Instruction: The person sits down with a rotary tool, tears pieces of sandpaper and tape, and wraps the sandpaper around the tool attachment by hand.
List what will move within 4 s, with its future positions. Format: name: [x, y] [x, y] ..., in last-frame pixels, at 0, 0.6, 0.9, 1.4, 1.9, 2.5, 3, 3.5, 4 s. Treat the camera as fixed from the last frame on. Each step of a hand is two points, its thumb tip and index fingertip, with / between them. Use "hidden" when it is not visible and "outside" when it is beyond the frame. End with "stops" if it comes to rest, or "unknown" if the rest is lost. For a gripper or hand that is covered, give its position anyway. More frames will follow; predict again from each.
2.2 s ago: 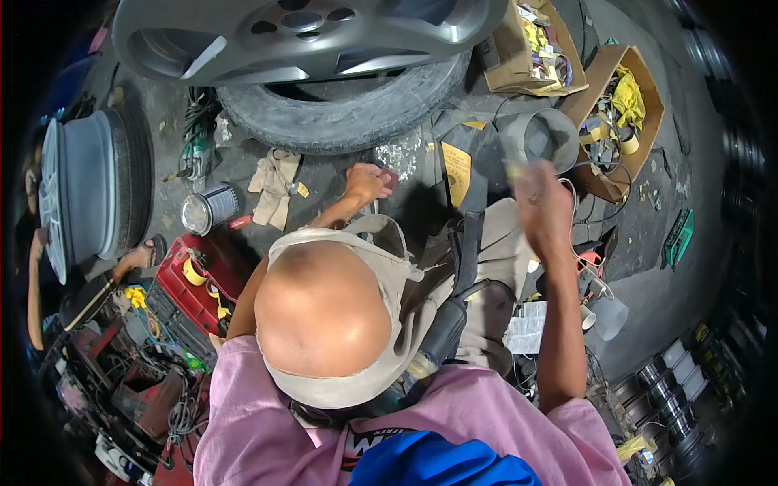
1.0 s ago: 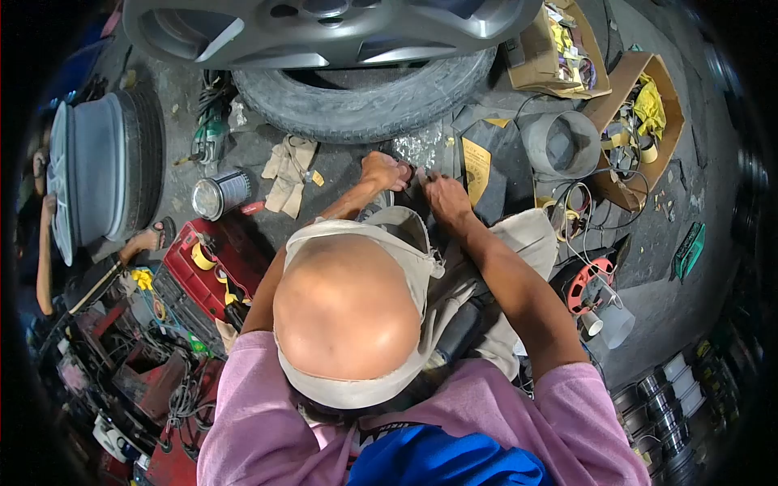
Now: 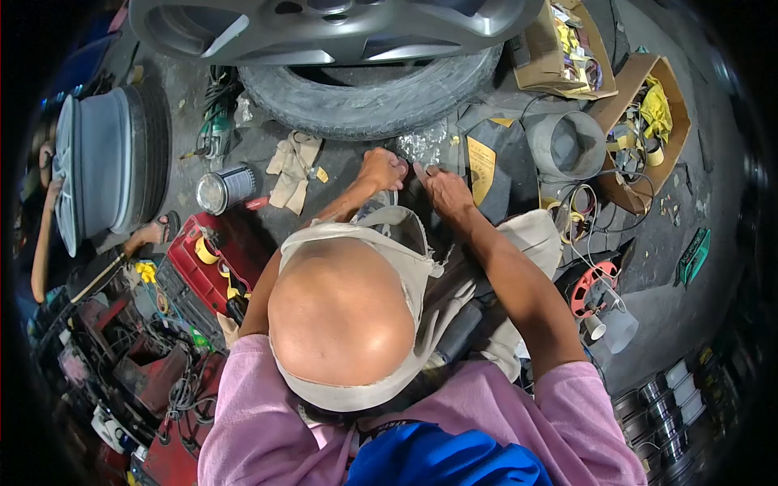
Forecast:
small reddish-brown sandpaper piece: hidden hidden hidden hidden hidden [467, 184] [566, 279] hidden hidden
reddish sandpaper piece: [401, 165] [399, 164] [410, 159] [402, 153] [256, 207] [227, 261] hidden hidden hidden
yellow tape roll with red core: [203, 250] [203, 250] [203, 250] [203, 250] [203, 250] [203, 250] [179, 274] [543, 457] [498, 415]
small metal cutting blade: [419, 171] [437, 168] [435, 163] [425, 173] [435, 174] hidden hidden hidden hidden
left hand: [403, 168]/[398, 167] [398, 162]/[394, 166] [409, 156]/[403, 157] [401, 151]/[393, 153] [256, 207]/[257, 206] [229, 265]/[231, 280] [173, 286]/[187, 287] [541, 479]/[540, 448] [510, 482]/[520, 462]
right hand: [430, 186]/[417, 164] [441, 187]/[432, 161] [441, 190]/[434, 157] [432, 189]/[423, 167] [445, 183]/[441, 169] [441, 177]/[455, 176] [547, 270]/[550, 273] outside/[518, 485] [483, 414]/[499, 405]

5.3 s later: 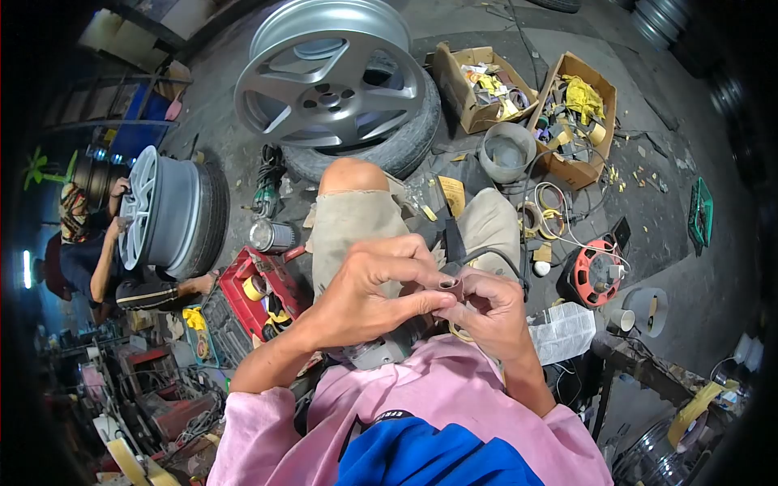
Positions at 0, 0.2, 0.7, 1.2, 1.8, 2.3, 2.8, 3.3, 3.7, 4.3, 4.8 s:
small reddish-brown sandpaper piece: [451, 287] [448, 290] [454, 262] [454, 270] [454, 276] [448, 289] [450, 261] [447, 278] stops
left hand: [444, 307]/[448, 286] [443, 307]/[438, 294] [443, 291]/[445, 238] [447, 295]/[439, 275] [446, 295]/[446, 283] [445, 303]/[435, 294] [447, 286]/[434, 264] [442, 294]/[440, 287] [444, 289]/[437, 278] [435, 293]/[432, 284] [432, 292]/[428, 287]
right hand: [434, 315]/[446, 303] [431, 315]/[445, 306] [458, 276]/[457, 274] [456, 282]/[458, 272] [458, 298]/[454, 260] [449, 303]/[450, 281] [460, 280]/[462, 256] [445, 284]/[446, 265] [441, 278]/[444, 269] [437, 283]/[446, 275] [435, 290]/[453, 283]

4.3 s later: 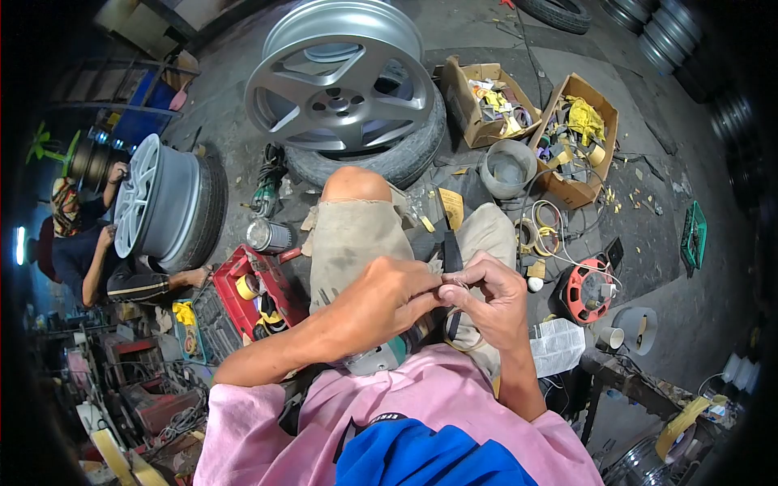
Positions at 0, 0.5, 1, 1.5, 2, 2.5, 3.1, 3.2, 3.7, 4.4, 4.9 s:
small reddish-brown sandpaper piece: [447, 286] [447, 285] [452, 290] [454, 286] [325, 296] [293, 332] [316, 279] [328, 275] [380, 332] [336, 276] [350, 322]
yellow tape roll with red core: [463, 329] [463, 329] [463, 329] [463, 329] [467, 339] [436, 292] [466, 329] [464, 324] [452, 301] [378, 258] [378, 285]
left hand: [439, 301]/[436, 293] [437, 301]/[431, 295] [453, 306]/[450, 300] [446, 299]/[445, 295] [320, 313]/[320, 286] [275, 341]/[271, 323] [305, 284]/[304, 276] [317, 280]/[315, 271] [370, 324]/[379, 316] [330, 278]/[335, 277] [334, 318]/[339, 309]
right hand: [441, 292]/[450, 285] [438, 299]/[455, 293] [448, 297]/[458, 292] [458, 293]/[458, 280] [457, 361]/[471, 350] [449, 339]/[430, 314] [458, 377]/[461, 342] [447, 366]/[453, 333] [486, 284]/[478, 306] [426, 281]/[410, 272] [410, 304]/[411, 281]

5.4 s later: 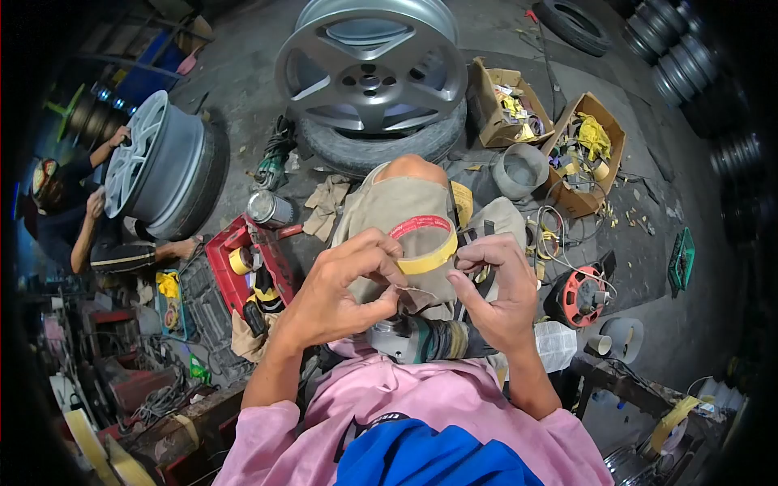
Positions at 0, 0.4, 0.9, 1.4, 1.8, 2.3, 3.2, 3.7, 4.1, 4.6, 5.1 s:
small reddish-brown sandpaper piece: [416, 298] [427, 279] [434, 277] [460, 300] [425, 254] [410, 236] [439, 244] [436, 252] [428, 259] [436, 256] [439, 255]
yellow tape roll with red core: [422, 244] [424, 224] [429, 227] [464, 250] [483, 286] [484, 288] hidden hidden hidden hidden hidden
left hand: [391, 297]/[395, 285] [408, 283]/[410, 273] [410, 284]/[418, 274] [435, 293]/[436, 278] [404, 258]/[406, 250] [395, 234]/[391, 234] [412, 281]/[398, 284] [416, 287]/[404, 289] [406, 291]/[406, 288] [417, 273]/[420, 278] [422, 276]/[414, 285]
right hand: [453, 277]/[467, 252] [454, 263]/[475, 255] [461, 256]/[478, 251] [485, 285]/[508, 281] [478, 291]/[478, 277] [474, 263]/[479, 245] [440, 245]/[435, 237] [434, 252]/[432, 247] [427, 264]/[424, 257] [431, 264]/[427, 262] [424, 255]/[426, 261]

